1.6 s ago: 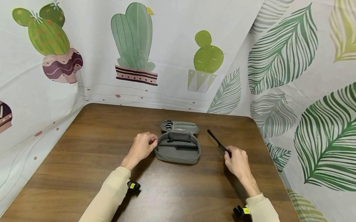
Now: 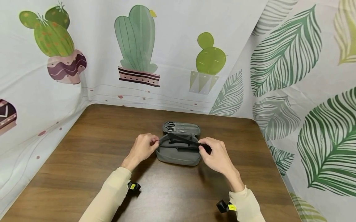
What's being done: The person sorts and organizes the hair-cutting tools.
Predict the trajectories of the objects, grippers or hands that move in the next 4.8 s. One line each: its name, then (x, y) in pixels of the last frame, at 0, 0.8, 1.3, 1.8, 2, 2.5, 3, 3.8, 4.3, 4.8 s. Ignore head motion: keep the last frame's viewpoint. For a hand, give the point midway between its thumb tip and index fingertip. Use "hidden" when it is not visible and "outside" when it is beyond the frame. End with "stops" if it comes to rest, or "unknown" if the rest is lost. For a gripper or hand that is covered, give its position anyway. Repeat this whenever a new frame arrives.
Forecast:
black comb: (189, 142) (189, 142) (190, 143) (190, 146) (190, 146) (189, 148) (189, 148) (185, 143) (182, 145) (181, 145)
left hand: (154, 141) (160, 132) (177, 139) (182, 143) (181, 143) (180, 143) (180, 143) (171, 141) (159, 141) (159, 142)
right hand: (195, 145) (195, 146) (196, 146) (195, 147) (195, 148) (195, 149) (194, 149) (196, 139) (201, 139) (197, 146)

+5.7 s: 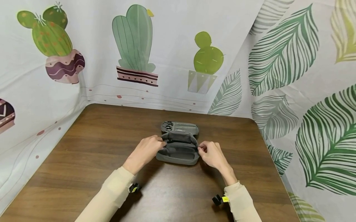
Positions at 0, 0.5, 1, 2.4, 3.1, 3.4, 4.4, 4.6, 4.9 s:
left hand: (160, 147) (163, 150) (163, 152) (163, 152) (166, 151) (167, 151) (158, 123) stops

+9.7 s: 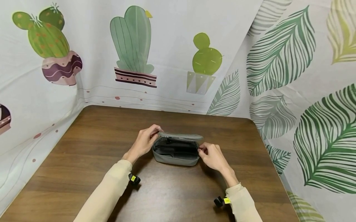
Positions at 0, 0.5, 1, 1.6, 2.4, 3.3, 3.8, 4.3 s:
left hand: (157, 133) (157, 135) (156, 137) (155, 138) (156, 139) (169, 145) stops
right hand: (195, 149) (201, 145) (186, 142) (181, 144) (182, 145) unknown

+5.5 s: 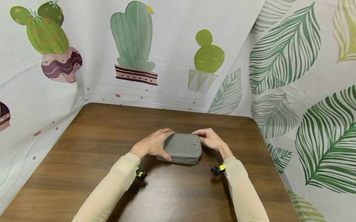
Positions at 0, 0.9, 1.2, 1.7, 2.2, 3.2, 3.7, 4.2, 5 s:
right hand: (190, 136) (192, 136) (194, 136) (198, 138) (201, 144) (200, 158) (196, 161) (192, 162) (182, 161)

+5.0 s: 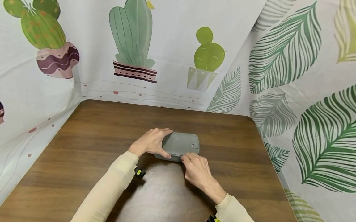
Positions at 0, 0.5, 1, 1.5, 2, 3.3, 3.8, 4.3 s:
left hand: (168, 143) (168, 143) (168, 144) (168, 143) (168, 144) (167, 143) (169, 145) (169, 160)
right hand: (180, 160) (175, 160) (173, 164) (180, 152) (179, 145) stops

